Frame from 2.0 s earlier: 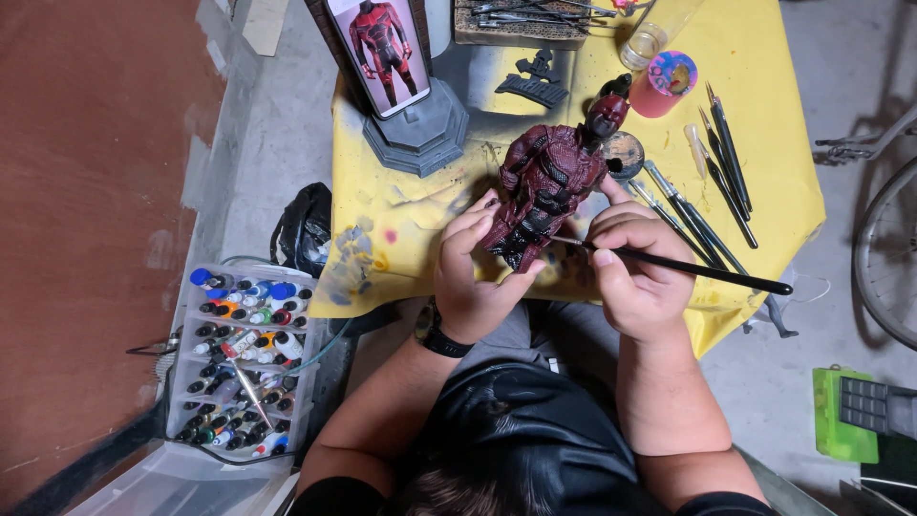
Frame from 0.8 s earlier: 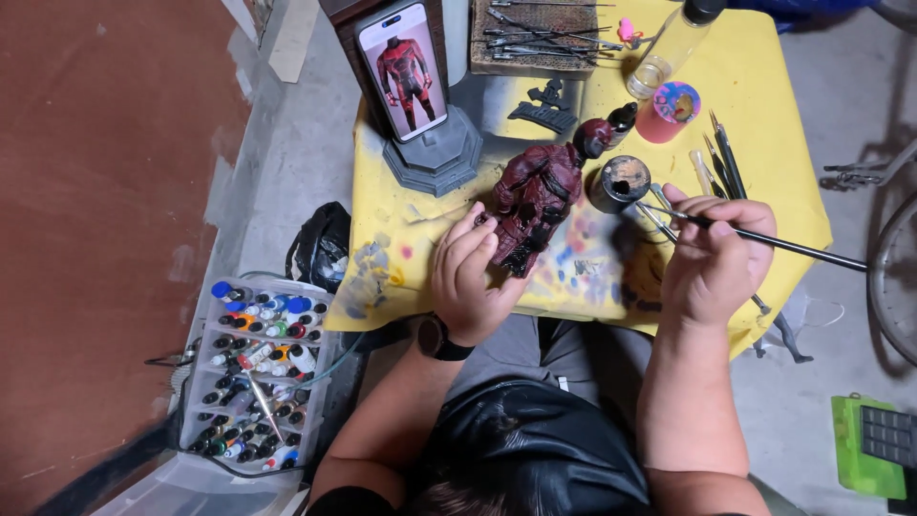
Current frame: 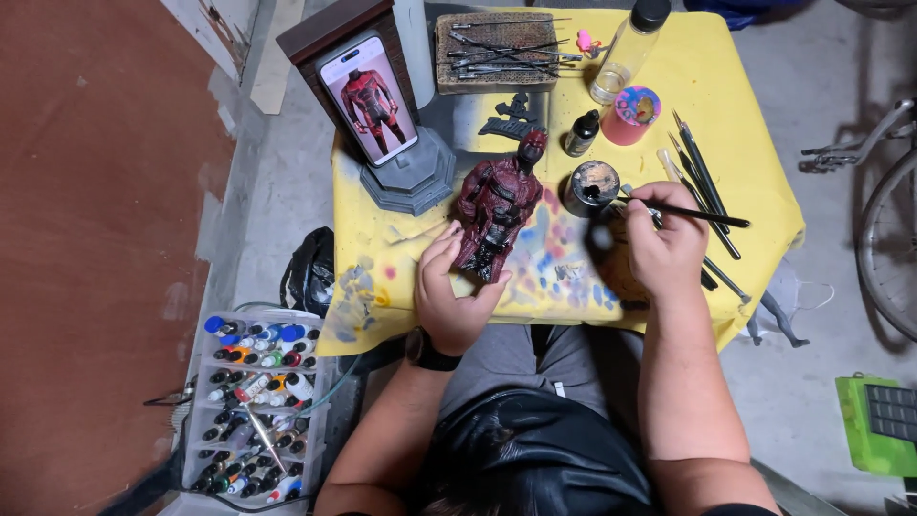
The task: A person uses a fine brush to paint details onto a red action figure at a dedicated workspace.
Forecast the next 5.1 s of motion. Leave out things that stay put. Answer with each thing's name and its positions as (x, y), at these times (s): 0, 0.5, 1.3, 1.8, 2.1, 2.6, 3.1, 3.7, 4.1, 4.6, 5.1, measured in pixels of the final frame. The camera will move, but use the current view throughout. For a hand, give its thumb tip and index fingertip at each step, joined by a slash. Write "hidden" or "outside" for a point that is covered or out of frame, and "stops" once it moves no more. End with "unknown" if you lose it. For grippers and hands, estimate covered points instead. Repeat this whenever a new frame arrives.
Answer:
red and black action figure: (500, 205) (515, 203) (518, 204) stops
fine paintbrush with long black handle: (671, 209) (649, 296) (640, 294) (633, 302) (631, 300) (628, 298) (626, 301) (627, 301) (639, 295) stops
left hand: (511, 265)/(459, 242) (522, 286)/(473, 253) (523, 288)/(476, 256) (530, 290)/(472, 254) (533, 290)/(472, 254) (534, 290)/(473, 255) (532, 291)/(470, 256) (533, 292)/(471, 256) (533, 291)/(468, 256) (532, 286)/(469, 258) (533, 281)/(471, 256)
right hand: (640, 204)/(637, 197) (600, 273)/(604, 265) (587, 271)/(585, 263) (581, 276)/(582, 266) (579, 273)/(580, 263) (579, 273)/(580, 263) (576, 274)/(577, 265) (575, 277)/(575, 267) (590, 272)/(585, 264) (585, 275)/(582, 268) (580, 268)/(579, 262)

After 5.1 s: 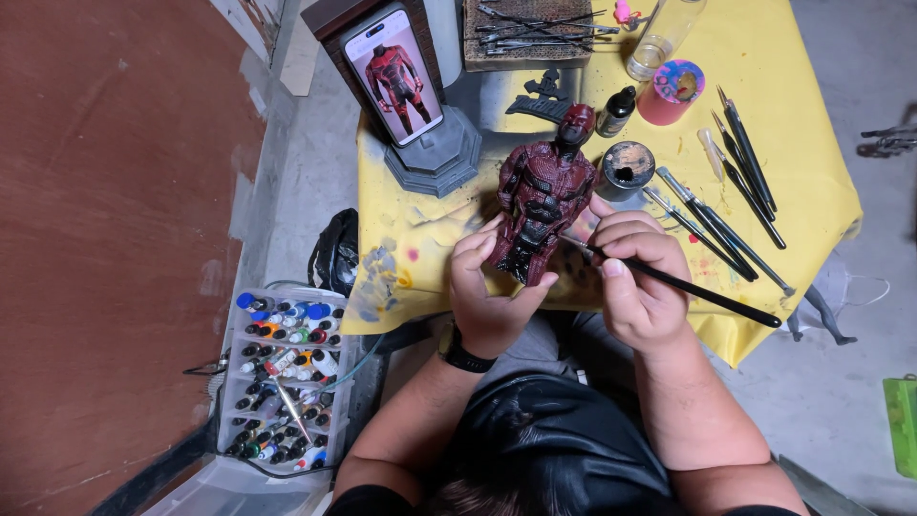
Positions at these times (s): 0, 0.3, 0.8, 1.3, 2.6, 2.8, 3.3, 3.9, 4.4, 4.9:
red and black action figure: (546, 193) (547, 194) (532, 190) (521, 169) (529, 174) stops
fine paintbrush with long black handle: (669, 280) (675, 277) (748, 252) (707, 195) (634, 250) stops
left hand: (558, 268)/(494, 240) (556, 267)/(493, 239) (546, 261)/(483, 235) (534, 235)/(478, 211) (536, 239)/(485, 218) stops
right hand: (608, 256)/(607, 249) (614, 252)/(613, 246) (689, 224)/(687, 223) (672, 186)/(667, 182) (587, 227)/(585, 224) (596, 225)/(594, 223) (586, 230)/(584, 228) (601, 225)/(597, 222) (595, 229)/(591, 228) (588, 231)/(586, 230)

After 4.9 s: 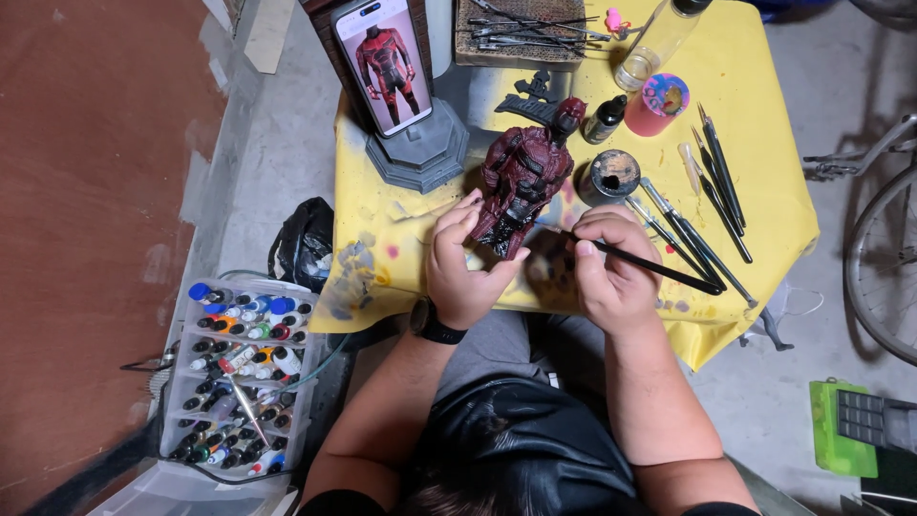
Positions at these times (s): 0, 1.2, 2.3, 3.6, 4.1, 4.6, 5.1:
red and black action figure: (526, 175) (524, 175) (538, 210) (537, 236) (520, 220) (533, 216) (580, 206)
fine paintbrush with long black handle: (629, 257) (658, 259) (635, 226) (615, 185) (671, 230) (634, 258) (700, 253)
left hand: (527, 242)/(475, 216) (527, 242)/(475, 215) (543, 328)/(479, 246) (530, 231)/(528, 187) (503, 219)/(503, 200) (501, 195)/(520, 193) (540, 280)/(405, 235)
right hand: (582, 235)/(579, 234) (620, 242)/(614, 234) (584, 214)/(614, 196) (566, 206)/(573, 172) (613, 244)/(640, 212) (560, 268)/(612, 238) (620, 264)/(696, 242)

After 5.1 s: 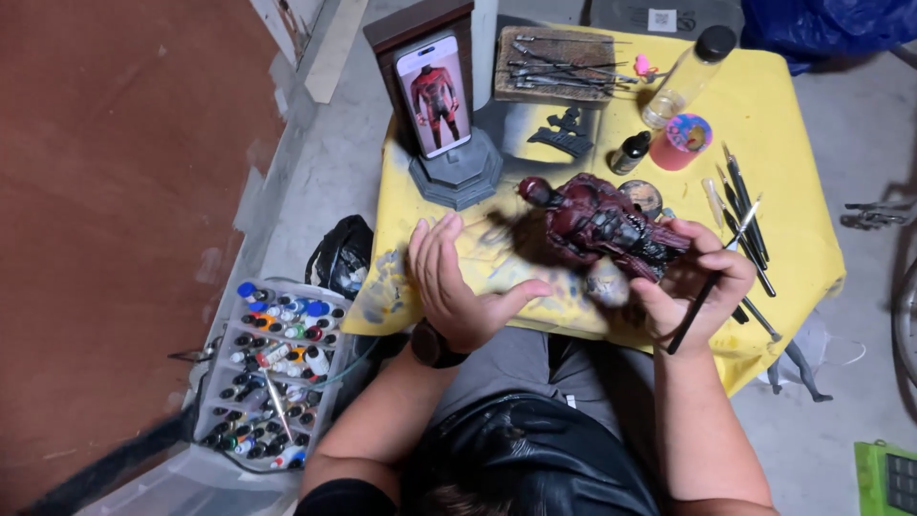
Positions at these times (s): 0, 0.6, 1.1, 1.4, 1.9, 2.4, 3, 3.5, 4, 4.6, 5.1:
red and black action figure: (602, 226) (601, 230) (572, 241) (561, 236) (528, 221) (529, 225) (535, 221) (568, 191) (562, 198) stops
fine paintbrush with long black handle: (715, 275) (713, 280) (681, 282) (668, 279) (738, 239) (720, 232) (750, 241) (758, 242) (721, 262) (702, 266) (696, 265)
left hand: (560, 286)/(443, 234) (524, 267)/(507, 276) (548, 236)/(553, 221) (543, 233)/(544, 220) (517, 236)/(495, 199) (523, 244)/(494, 199) (528, 241)/(501, 195) (547, 220)/(536, 152) (543, 226)/(536, 160) stops
right hand: (637, 282)/(711, 266) (633, 285)/(704, 269) (605, 296)/(669, 275) (597, 293)/(655, 270) (719, 221)/(708, 204) (692, 217)/(680, 217) (716, 226)/(699, 218) (697, 230)/(694, 218) (659, 236)/(662, 231) (647, 234)/(649, 233) (640, 233)/(643, 231)

